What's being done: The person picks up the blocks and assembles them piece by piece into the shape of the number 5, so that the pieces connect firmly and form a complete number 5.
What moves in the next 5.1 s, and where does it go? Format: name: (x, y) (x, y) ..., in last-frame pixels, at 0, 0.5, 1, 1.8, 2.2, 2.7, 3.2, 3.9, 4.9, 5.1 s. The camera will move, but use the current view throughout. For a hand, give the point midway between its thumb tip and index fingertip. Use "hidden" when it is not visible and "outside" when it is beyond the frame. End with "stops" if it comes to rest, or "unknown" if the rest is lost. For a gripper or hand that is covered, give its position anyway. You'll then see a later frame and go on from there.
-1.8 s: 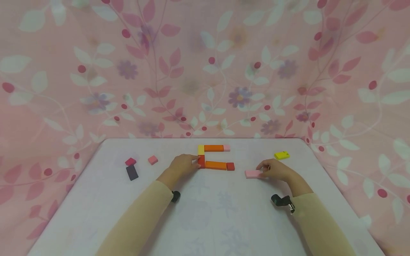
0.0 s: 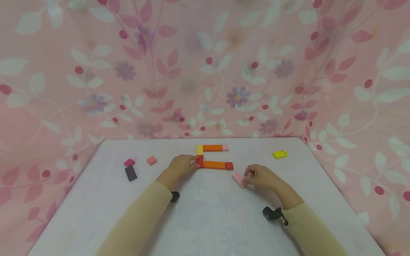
right hand: (243, 181) (240, 179) (236, 180) (233, 179) stops

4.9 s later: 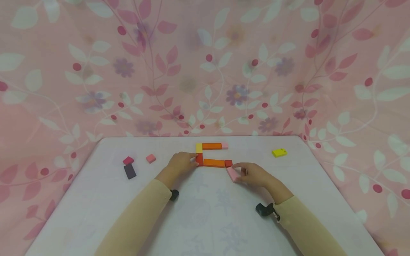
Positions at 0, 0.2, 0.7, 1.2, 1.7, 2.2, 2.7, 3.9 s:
right hand: (233, 176) (232, 176) (233, 176) (233, 176) (237, 171) (252, 162) (267, 154) (279, 149)

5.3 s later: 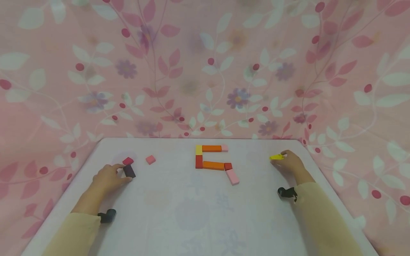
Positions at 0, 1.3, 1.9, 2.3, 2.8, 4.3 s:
bright yellow rectangular block: (277, 158) (263, 168) (253, 175) (246, 181) (240, 189) (236, 196)
black rectangular block: (129, 171) (146, 178) (160, 182) (173, 185) (187, 192) (193, 197)
left hand: (125, 175) (142, 182) (156, 184) (170, 188) (185, 195) (190, 196)
right hand: (278, 158) (261, 169) (250, 176) (243, 183) (237, 191) (234, 197)

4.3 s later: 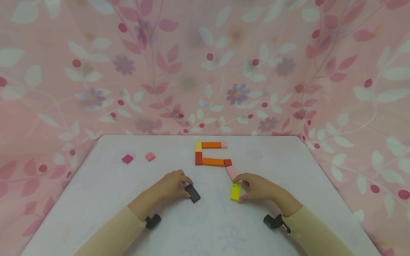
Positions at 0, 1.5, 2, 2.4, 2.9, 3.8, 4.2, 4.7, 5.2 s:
black rectangular block: (193, 193) (212, 201) (216, 201) (217, 200) stops
left hand: (190, 193) (207, 204) (210, 203) (213, 203) stops

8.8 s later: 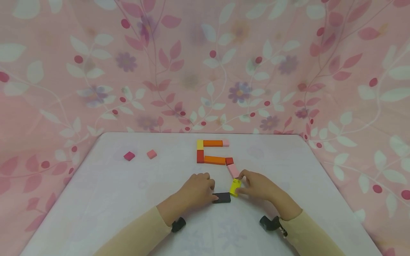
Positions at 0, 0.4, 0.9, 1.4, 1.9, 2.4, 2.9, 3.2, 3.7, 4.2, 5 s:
small coral pink square block: (152, 154) (152, 154) (152, 154) (152, 154) (152, 153) (156, 157) (169, 166) (180, 176) (190, 186) (197, 191) (204, 195)
left hand: (214, 197) (198, 182) (169, 164) (154, 154) (150, 154) (152, 158) (166, 169) (177, 179) (188, 188) (195, 193) (203, 197)
right hand: (236, 188) (233, 190) (229, 196) (228, 198) stops

